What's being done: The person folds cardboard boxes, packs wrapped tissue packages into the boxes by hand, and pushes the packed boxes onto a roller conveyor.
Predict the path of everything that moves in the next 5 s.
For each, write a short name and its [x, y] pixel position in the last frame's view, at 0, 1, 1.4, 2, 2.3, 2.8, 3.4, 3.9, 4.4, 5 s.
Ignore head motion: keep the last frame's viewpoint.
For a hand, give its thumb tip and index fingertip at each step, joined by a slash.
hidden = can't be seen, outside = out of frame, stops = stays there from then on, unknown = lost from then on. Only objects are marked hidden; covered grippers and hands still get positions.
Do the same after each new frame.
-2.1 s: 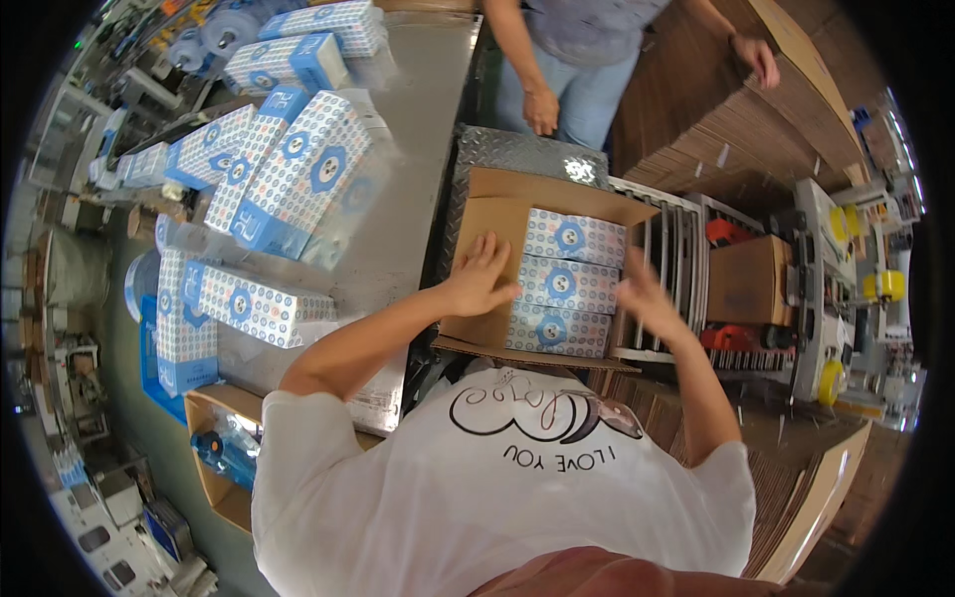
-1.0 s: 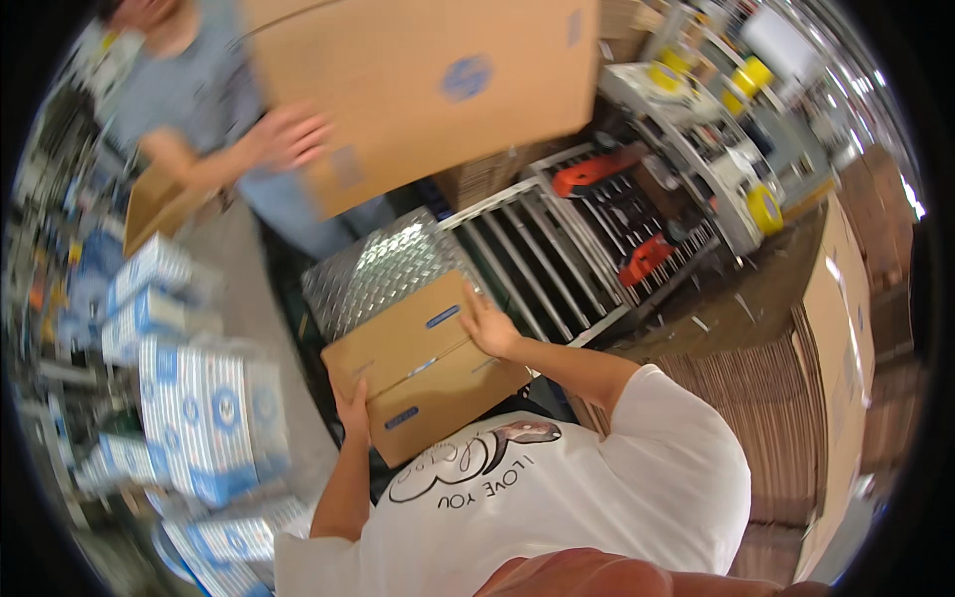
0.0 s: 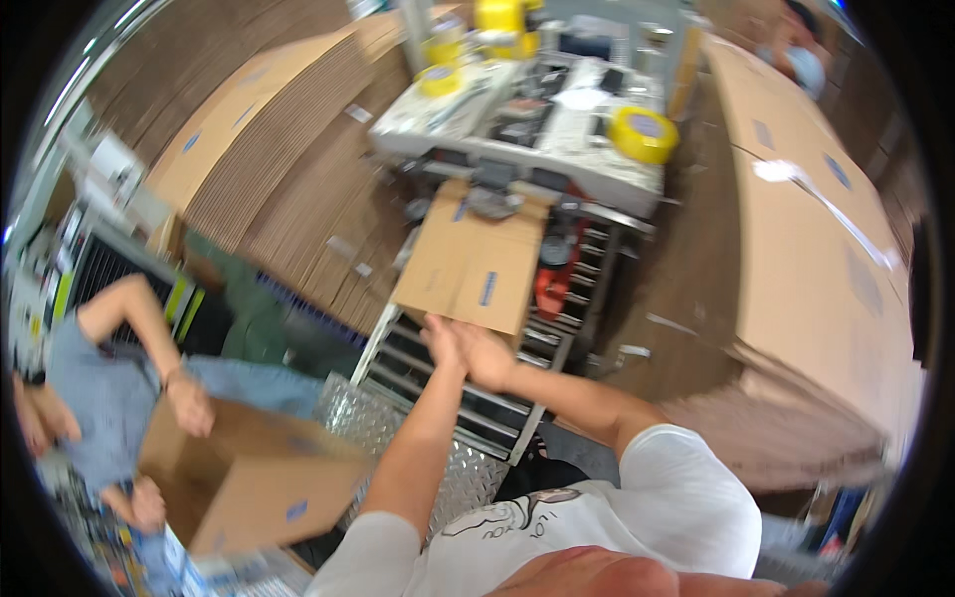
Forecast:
cardboard box: [472, 261] [469, 375] hidden hidden hidden hidden hidden hidden hidden hidden
cardboard box: [806, 224] [851, 343] outside [367, 558] [356, 538] [334, 484] [347, 517] [344, 534] [372, 522] [409, 485]
left hand: [438, 313]/[431, 321] [411, 512]/[414, 508] [413, 523]/[369, 503] [296, 573]/[287, 578] [303, 584]/outside [373, 500]/[342, 483] [338, 524]/[306, 517] [306, 572]/[294, 563] [320, 572]/[316, 552] [403, 548]/[398, 548]
right hand: [466, 364]/[463, 343] [690, 379]/[718, 349] outside [412, 495]/[436, 459] [418, 422]/[421, 387] [399, 523]/[360, 477] [372, 492]/[316, 485] [368, 414]/[364, 409] [396, 584]/[394, 570] [446, 442]/[439, 408]

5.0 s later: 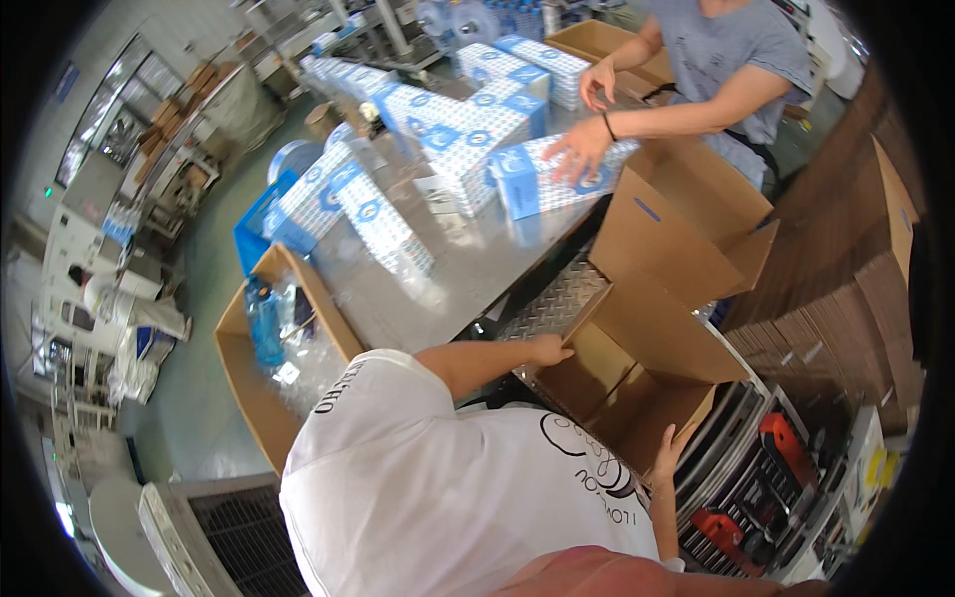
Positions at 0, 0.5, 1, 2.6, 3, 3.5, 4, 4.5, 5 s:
cardboard box: [634, 373] [606, 332] [601, 324] stops
blue and white tissue pack: [380, 224] [381, 220] [411, 210] [555, 373] hidden hidden hidden hidden hidden
blue and white tissue pack: [425, 116] [425, 116] [429, 136] [579, 333] [569, 340] [569, 340] [569, 340] hidden hidden
blue and white tissue pack: hidden hidden hidden [456, 135] [472, 147] [462, 161] [476, 239] [603, 352] [557, 371]
blue and white tissue pack: hidden hidden hidden [422, 170] [422, 170] [527, 178] [531, 151] [616, 172] [609, 331]
left hand: [581, 353]/[565, 335] [382, 239]/[407, 204] [419, 234]/[443, 195] [557, 375]/[579, 367] [444, 153]/[448, 141] [429, 208]/[419, 166] [475, 253]/[499, 241] [583, 349]/[613, 316] [556, 412]/[595, 384]
right hand: [670, 426]/[690, 421] [626, 379]/[644, 360] [515, 163]/[477, 153] [584, 373]/[582, 329] [460, 226]/[461, 210] [557, 202]/[558, 151] [553, 168]/[533, 117] [672, 248]/[705, 161] [612, 348]/[605, 309]

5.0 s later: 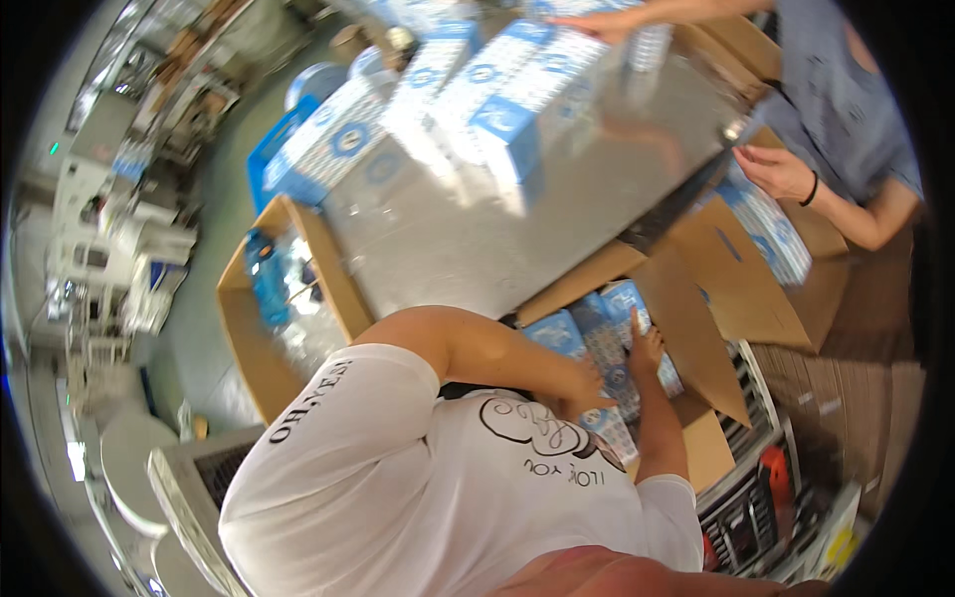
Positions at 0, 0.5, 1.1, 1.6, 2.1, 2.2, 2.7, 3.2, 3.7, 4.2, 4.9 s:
blue and white tissue pack: [579, 381] [580, 359] [580, 359] [580, 359] [580, 359] [580, 359] [580, 359] [580, 359] [580, 359] hidden hidden
blue and white tissue pack: hidden [438, 116] [438, 116] [438, 116] [438, 116] [477, 149] [432, 240] [480, 243] [499, 111] [575, 351] [629, 365]
blue and white tissue pack: hidden [527, 77] [527, 77] [527, 77] [527, 77] [527, 77] [531, 90] [534, 151] [770, 211] [729, 345] [661, 322]
small clear plastic packet: hidden [385, 219] [458, 235] [583, 235] [654, 356] [648, 333] hidden hidden hidden hidden hidden
left hand: [570, 429]/[615, 402] [366, 264]/[356, 241] [350, 203]/[339, 207] [522, 221]/[549, 227] [617, 225]/[621, 205] [550, 160]/[543, 126] [410, 268]/[394, 215] [438, 242]/[474, 217] [411, 107]/[461, 97] [603, 349]/[641, 339] [604, 357]/[639, 342]
right hand: [637, 349]/[638, 308] [459, 253]/[455, 237] [455, 241]/[444, 232] [590, 247]/[588, 233] [651, 358]/[655, 350] [641, 331]/[645, 322] [539, 113]/[505, 64] [533, 164]/[515, 96] [818, 283]/[823, 241] [733, 412]/[798, 372] [670, 364]/[665, 324]

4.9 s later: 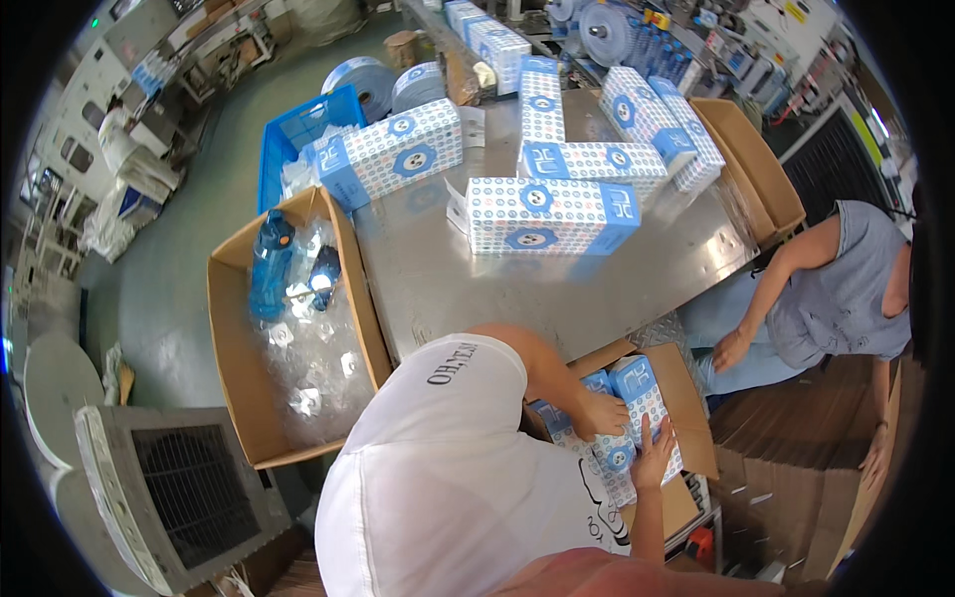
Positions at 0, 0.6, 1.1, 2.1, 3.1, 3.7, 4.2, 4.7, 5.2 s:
cardboard box: [627, 433] [637, 443] [671, 482] [711, 524] outside outside hidden hidden hidden
cardboard box: hidden hidden hidden hidden hidden outside outside [684, 484] [699, 456]
left hand: [590, 435]/[622, 428] [610, 355]/[604, 337] [629, 448]/[632, 432] [647, 468]/[660, 431] [540, 367]/[544, 353] [544, 369]/[554, 358] [625, 482]/[687, 461] [681, 402]/[682, 394] [683, 343]/[686, 271]
right hand: [642, 450]/[649, 417] [657, 527]/[660, 527] [606, 530]/[643, 490] [684, 503]/[704, 499] outside outside unknown

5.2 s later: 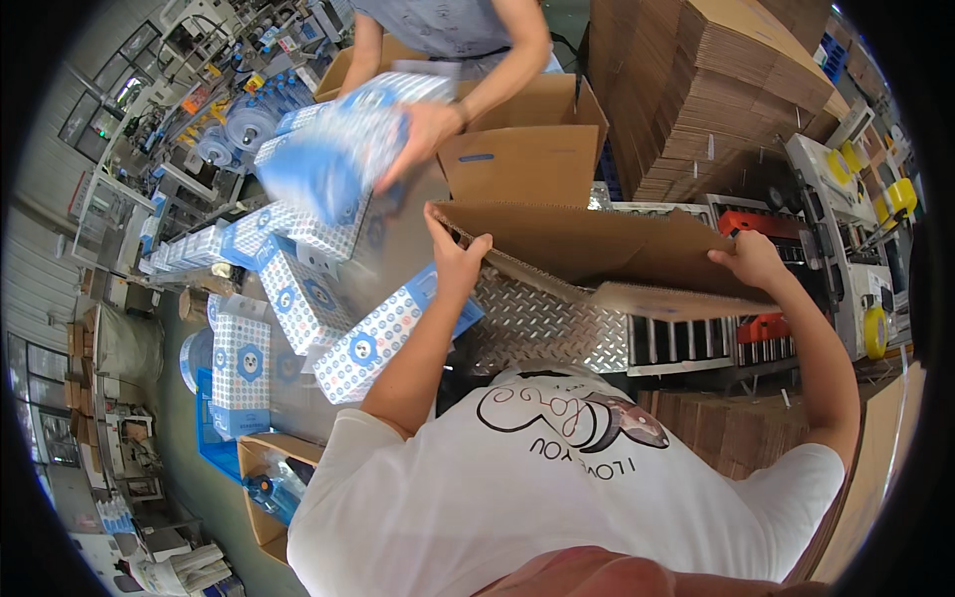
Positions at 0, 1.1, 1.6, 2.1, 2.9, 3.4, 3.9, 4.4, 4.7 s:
cardboard box: [597, 261] [590, 246] [538, 256] [598, 258] [622, 299] [525, 284] stops
blue and white tissue pack: [303, 298] [303, 298] [303, 298] [303, 298] [303, 298] [295, 318] [321, 313] [364, 302] [366, 289]
blue and white tissue pack: [391, 336] [391, 336] [391, 336] [391, 336] [391, 336] [346, 308] [346, 283] [347, 249] [321, 228]
left hand: [483, 232]/[426, 199] [545, 227]/[521, 195] [441, 245]/[435, 234] [528, 235]/[511, 217] [527, 309]/[506, 284] [340, 289]/[313, 285] [350, 322]/[316, 315] [375, 315]/[378, 275] [380, 298]/[361, 256]
right hand: [712, 258]/[739, 260] [626, 277]/[629, 238] [661, 275]/[648, 282] [565, 326]/[554, 294] [702, 288]/[702, 242] [588, 292]/[605, 253] [348, 271]/[337, 240] [344, 255]/[315, 219] [360, 222]/[315, 169]

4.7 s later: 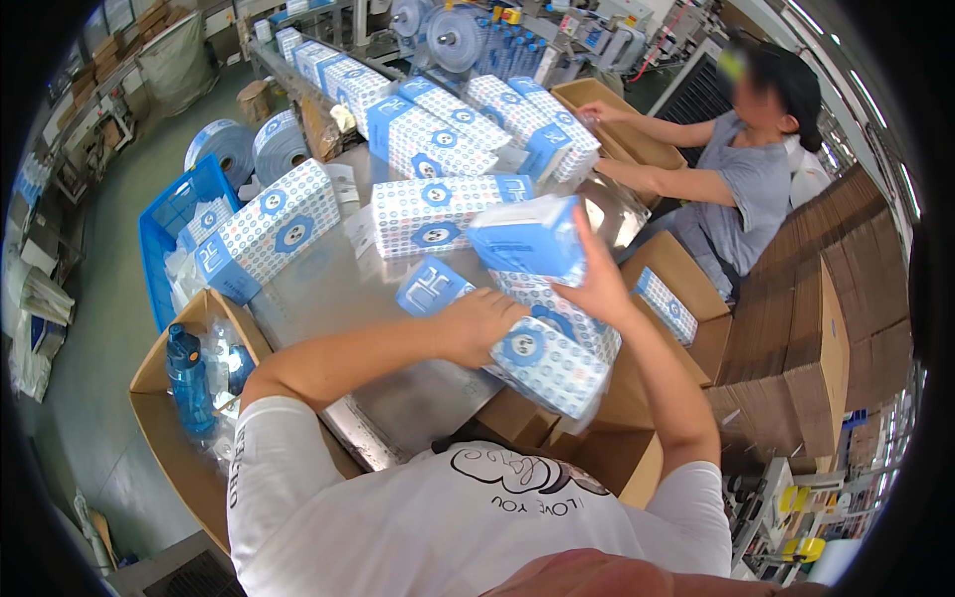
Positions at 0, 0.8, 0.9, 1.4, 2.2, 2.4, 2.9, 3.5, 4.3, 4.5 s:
blue and white tissue pack: [507, 340] [522, 447] [522, 447] hidden hidden hidden hidden hidden hidden hidden
blue and white tissue pack: [545, 269] [547, 441] [547, 433] [547, 433] [547, 433] [547, 433] hidden hidden hidden hidden
blue and white tissue pack: [448, 213] [448, 213] [453, 230] [451, 251] [461, 347] [584, 332] [543, 460] [550, 429] hidden hidden
blue and white tissue pack: [425, 145] [425, 145] [425, 145] [518, 203] [545, 269] [677, 232] [573, 409] [578, 422] hidden hidden
bunch of clear plastic packets: hidden hidden hidden hidden hidden hidden hidden hidden [325, 470] [272, 446]
left hand: [505, 355]/[533, 315] [532, 320]/[550, 288] [465, 258]/[470, 196] [402, 274]/[415, 221] [448, 360]/[486, 360] [572, 360]/[593, 310] [542, 488]/[566, 458] [283, 363]/[271, 351] [350, 479]/[339, 462] [286, 440]/[279, 429]
right hand: [557, 289]/[578, 212] [527, 432]/[530, 401] [532, 417]/[526, 396] [494, 210]/[501, 166] [539, 257]/[547, 198] [693, 286]/[749, 228] [597, 436]/[606, 404] [546, 395]/[548, 385] [476, 403]/[463, 382] [478, 400]/[465, 379]

